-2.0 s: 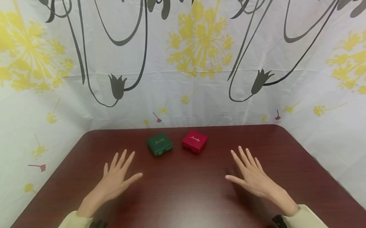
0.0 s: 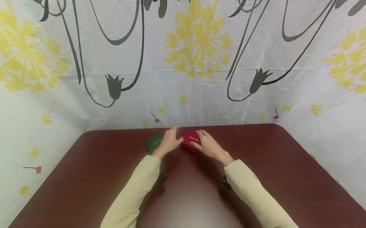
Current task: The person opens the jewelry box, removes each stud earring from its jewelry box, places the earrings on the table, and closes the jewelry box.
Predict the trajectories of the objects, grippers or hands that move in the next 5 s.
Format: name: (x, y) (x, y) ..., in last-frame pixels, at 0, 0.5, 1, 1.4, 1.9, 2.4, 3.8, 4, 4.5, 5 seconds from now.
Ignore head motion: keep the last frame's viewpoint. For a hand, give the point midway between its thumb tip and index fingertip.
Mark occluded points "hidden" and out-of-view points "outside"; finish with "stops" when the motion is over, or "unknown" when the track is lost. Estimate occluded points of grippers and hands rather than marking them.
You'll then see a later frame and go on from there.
red jewelry box lid with gold lettering: (192, 139) (192, 139) (192, 138) (192, 138) (192, 139) (192, 141) (193, 153) (193, 155) (194, 161) (194, 165)
red jewelry box base with black insert: (192, 146) (192, 146) (192, 144) (192, 145) (192, 146) (193, 147) (193, 162) (193, 164) (193, 170) (194, 175)
left hand: (185, 133) (189, 137) (190, 139) (192, 144) (191, 143) (191, 145) (191, 155) (190, 157) (189, 163) (189, 168)
right hand: (197, 137) (196, 139) (196, 140) (196, 142) (197, 143) (198, 144) (198, 157) (198, 159) (199, 164) (199, 169)

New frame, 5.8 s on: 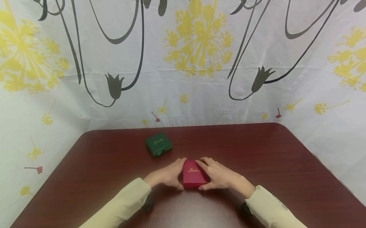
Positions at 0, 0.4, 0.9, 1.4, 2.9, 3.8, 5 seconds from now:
right hand: (201, 174) (201, 175) (196, 176) (194, 176) (191, 175) stops

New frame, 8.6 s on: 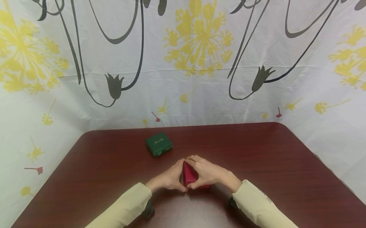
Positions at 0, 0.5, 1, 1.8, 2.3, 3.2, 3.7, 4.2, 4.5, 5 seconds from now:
red jewelry box lid with gold lettering: (196, 172) (196, 171) (196, 171) (196, 171) (197, 171) (198, 168) (199, 168) (204, 162) (208, 156) (213, 150)
right hand: (190, 173) (190, 173) (189, 173) (188, 173) (188, 172) (201, 171) (202, 169) (208, 163) (213, 159) (217, 153)

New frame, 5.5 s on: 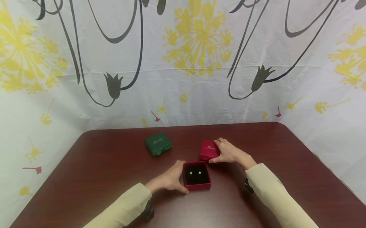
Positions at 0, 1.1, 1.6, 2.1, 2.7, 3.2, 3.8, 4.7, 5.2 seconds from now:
right hand: (215, 152) (215, 152) (214, 149) (214, 147) (208, 157) (203, 170) (202, 174) stops

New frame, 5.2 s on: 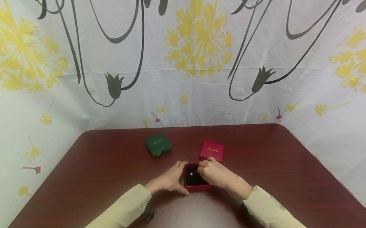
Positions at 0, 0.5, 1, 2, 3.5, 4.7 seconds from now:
pearl stud earring: (201, 174) (201, 174) (202, 172) (219, 158) (232, 163) (231, 163)
right hand: (203, 175) (203, 175) (204, 173) (222, 160) (236, 163) (236, 164)

